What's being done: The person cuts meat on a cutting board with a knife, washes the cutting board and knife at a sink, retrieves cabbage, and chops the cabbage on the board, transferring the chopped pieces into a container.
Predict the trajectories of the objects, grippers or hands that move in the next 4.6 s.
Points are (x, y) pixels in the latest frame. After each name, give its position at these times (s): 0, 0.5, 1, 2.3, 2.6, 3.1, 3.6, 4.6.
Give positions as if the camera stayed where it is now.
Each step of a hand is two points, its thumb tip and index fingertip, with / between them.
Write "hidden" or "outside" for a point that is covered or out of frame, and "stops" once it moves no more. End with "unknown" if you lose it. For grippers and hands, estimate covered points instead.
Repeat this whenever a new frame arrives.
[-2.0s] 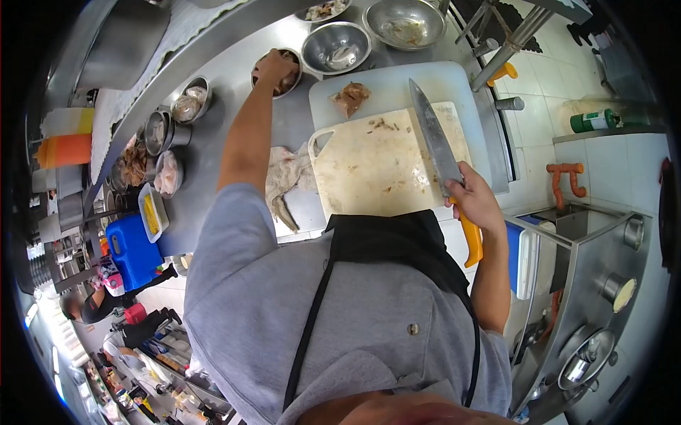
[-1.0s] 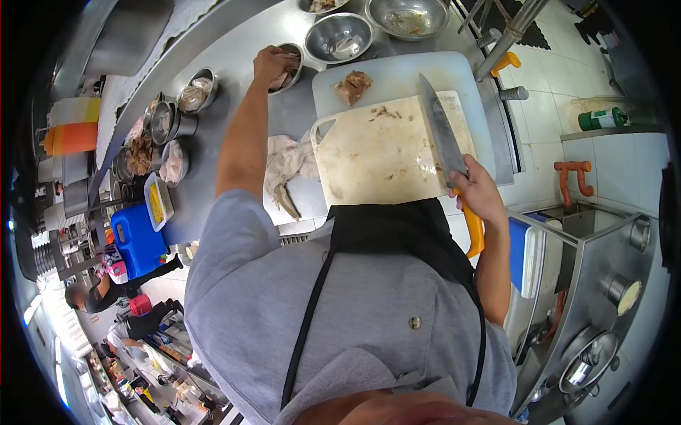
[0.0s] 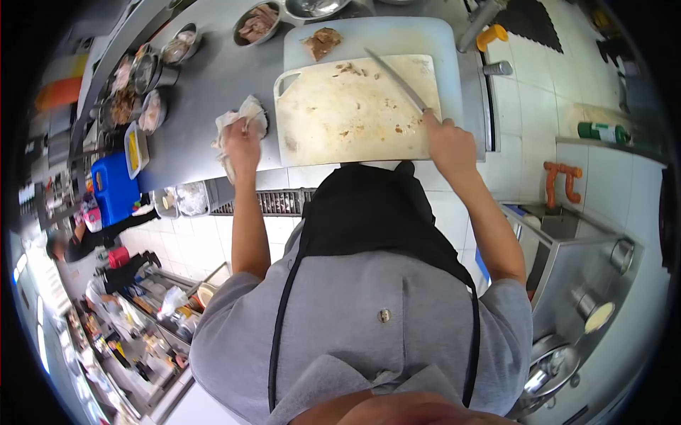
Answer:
knife with orange handle: (419, 104) (395, 112) (429, 184) (464, 194) (385, 164) (363, 164) (365, 165) (359, 184)
cream cutting board with handle: (359, 110) (359, 111) (351, 136) (359, 125) stops
chunk of cooked meat: (322, 42) (322, 42) (322, 42) (318, 53) (321, 121) (320, 131) (325, 138) (334, 136)
left hand: (255, 122)/(246, 117) (282, 123)/(281, 120) (286, 154)/(291, 141) (318, 49)/(302, 35) (317, 108)/(305, 108) (322, 143)/(321, 126) (322, 133)/(319, 129) (328, 133)/(328, 127)
right hand: (436, 133)/(433, 115) (422, 128)/(409, 113) (430, 201)/(429, 189) (470, 236)/(470, 207) (396, 203)/(397, 171) (370, 195)/(374, 171) (371, 191)/(378, 184) (372, 221)/(376, 209)

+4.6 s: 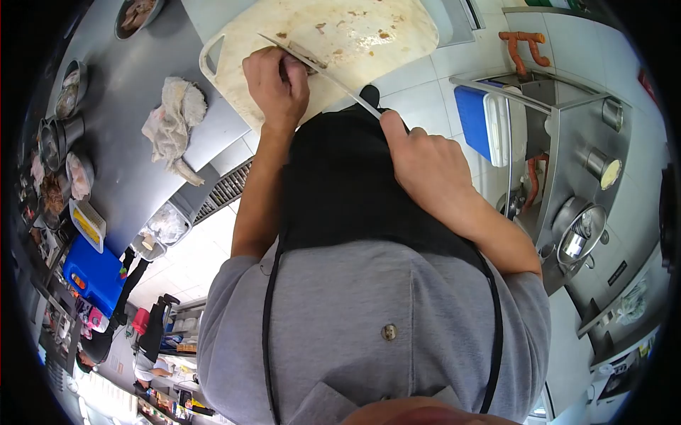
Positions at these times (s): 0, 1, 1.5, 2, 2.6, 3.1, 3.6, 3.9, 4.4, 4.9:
knife with orange handle: (364, 104) (350, 72) (347, 75) (384, 69) (379, 80) (363, 82) (331, 62) (330, 59) (322, 57) (332, 74)
chunk of cooked meat: (299, 62) (263, 41) (249, 47) (270, 35) (306, 45) (295, 54) (248, 70) (210, 89) (56, 114) hidden
left hand: (290, 60)/(288, 53) (263, 51)/(255, 37) (256, 59)/(241, 37) (256, 38)/(249, 23) (312, 60)/(296, 34) (292, 65)/(276, 48) (230, 84)/(223, 60) (192, 92)/(194, 79) (64, 100)/(59, 106) (71, 63)/(66, 65)
right hand: (402, 143)/(401, 126) (388, 112)/(386, 94) (382, 117)/(383, 99) (403, 103)/(410, 90) (408, 115)/(410, 103) (404, 113)/(398, 100) (358, 82)/(350, 67) (349, 80)/(350, 63) (349, 85)/(353, 72) (353, 105)/(359, 91)

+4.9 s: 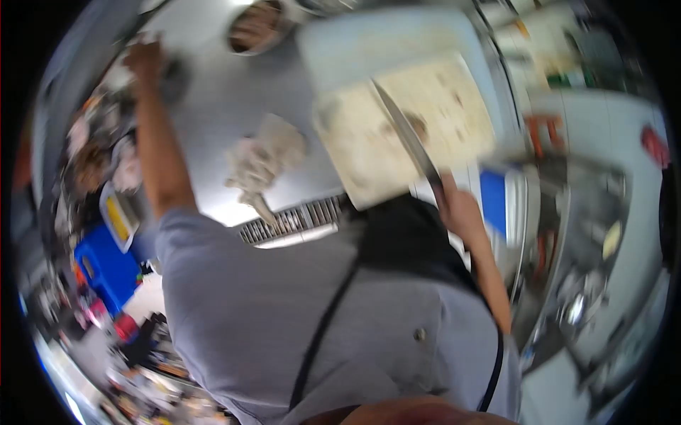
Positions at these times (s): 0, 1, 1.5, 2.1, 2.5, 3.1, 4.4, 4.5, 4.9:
knife with orange handle: (425, 163) (453, 179) (427, 159) (420, 161) (435, 173) (416, 161) (418, 164) (422, 167) (434, 177)
small portion of cooked meat: (415, 127) (401, 140) (396, 140) (399, 136) (399, 133) (396, 130) stops
left hand: (165, 43)/(157, 42) (409, 149)/(402, 133) (403, 151)/(397, 137) (396, 146)/(393, 134) (397, 146)/(393, 136) (393, 151)/(390, 139) (390, 149)/(390, 142) (388, 151)/(387, 144) (384, 148)/(384, 144)
right hand: (437, 191)/(442, 181) (472, 204)/(474, 196) (447, 180)/(444, 170) (437, 181)/(434, 171) (454, 195)/(451, 185) (431, 180)/(429, 169) (438, 183)/(436, 173) (437, 184)/(437, 174) (454, 196)/(455, 187)

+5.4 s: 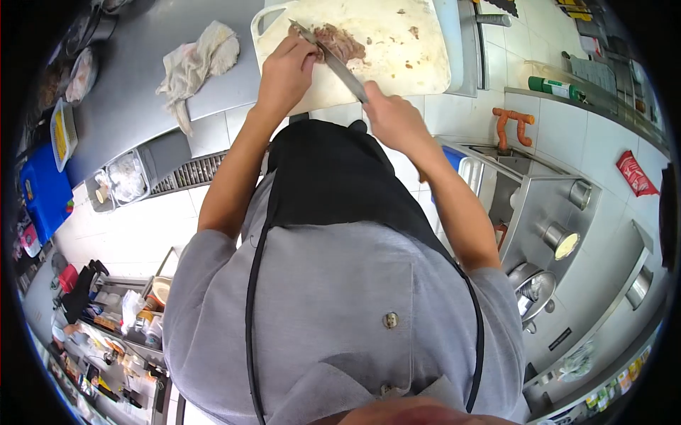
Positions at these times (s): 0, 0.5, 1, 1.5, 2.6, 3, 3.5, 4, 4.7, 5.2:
knife with orange handle: (354, 86) (373, 96) outside (423, 100) (377, 176) (213, 230) (136, 221) (135, 251) (128, 238) (135, 184)
cream cutting board with handle: (354, 51) (354, 51) (354, 51) (354, 51) (214, 187) (163, 271) (142, 256) (133, 247) stops
small portion of cooked meat: (336, 44) (350, 39) outside stops
left hand: (315, 57)/(315, 48) (363, 49)/(353, 24) outside outside (159, 250)/(158, 245) (171, 306)/(166, 304) (141, 294)/(139, 292) (127, 280)/(127, 279) (123, 279)/(123, 278) (120, 288)/(120, 286)
right hand: (376, 112)/(372, 97) (372, 117)/(369, 101) outside (415, 126)/(418, 117) (385, 217)/(379, 191) (220, 232)/(204, 224) (141, 213)/(140, 211) (136, 240)/(136, 239) (132, 231)/(132, 230) (139, 183)/(140, 181)

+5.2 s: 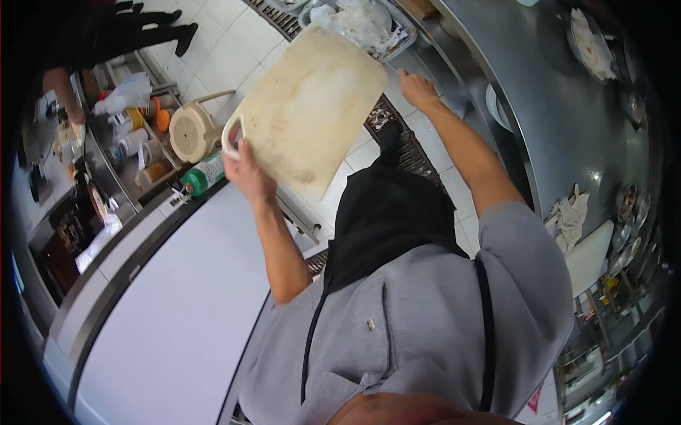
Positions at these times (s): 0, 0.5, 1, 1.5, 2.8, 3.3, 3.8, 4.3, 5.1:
knife with orange handle: (394, 69) (408, 90) (476, 245) (516, 315) (352, 376) (346, 385) (352, 388) (372, 397) (382, 399)
cream cutting board with handle: (306, 109) (275, 168) (404, 129) (552, 228) (403, 371) (386, 386) (392, 380) stops
faucet handle: hidden hidden hidden hidden hidden (392, 410) (395, 400) (402, 392) (402, 392)
left hand: (242, 139)/(236, 129) (232, 194)/(224, 185) (331, 157)/(329, 114) (558, 244)/(568, 228) (418, 389)/(421, 388) (393, 395)/(396, 395) (389, 391)/(394, 395) (401, 396)/(400, 395) (400, 396)/(400, 395)
right hand: (403, 81)/(402, 76) (414, 94)/(412, 103) (476, 254)/(469, 259) (506, 320)/(500, 320) (353, 376)/(349, 374) (346, 385)/(344, 384) (349, 388)/(349, 387) (366, 396)/(368, 397) (377, 397)/(378, 400)

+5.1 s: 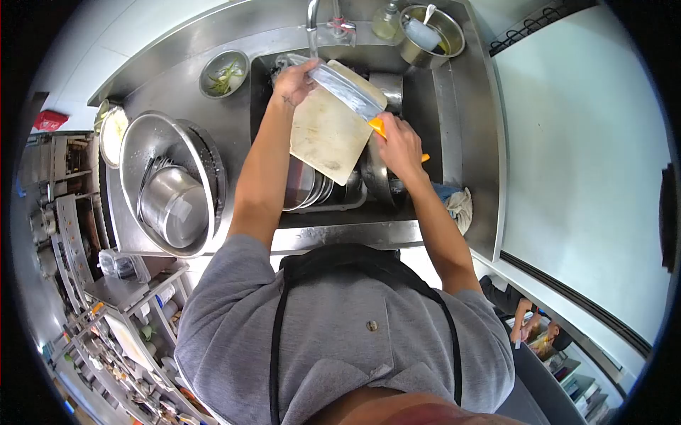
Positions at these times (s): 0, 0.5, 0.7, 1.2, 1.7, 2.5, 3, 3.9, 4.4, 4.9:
knife with orange handle: (365, 109) (427, 154) (419, 148) (345, 98) (350, 97) (343, 97) (383, 120) (453, 131) (423, 157) (356, 153)
cream cutting board with handle: (330, 125) (330, 125) (330, 125) (330, 125) (330, 125) (330, 125) (330, 125) (332, 118) (309, 110) (287, 82)
left hand: (315, 60)/(318, 60) (333, 56)/(332, 64) (319, 69)/(307, 71) (354, 52)/(327, 35) (298, 48)/(295, 52) (319, 59)/(326, 60) (305, 58)/(313, 60) (307, 106)/(304, 109) (284, 130)/(278, 126) (288, 90)/(290, 82)
right hand: (378, 135)/(383, 120) (433, 175)/(432, 169) (428, 167)/(426, 164) (345, 111)/(347, 110) (353, 114)/(352, 109) (350, 131)/(345, 103) (398, 160)/(389, 133) (442, 156)/(455, 139) (412, 185)/(426, 164) (363, 189)/(364, 163)

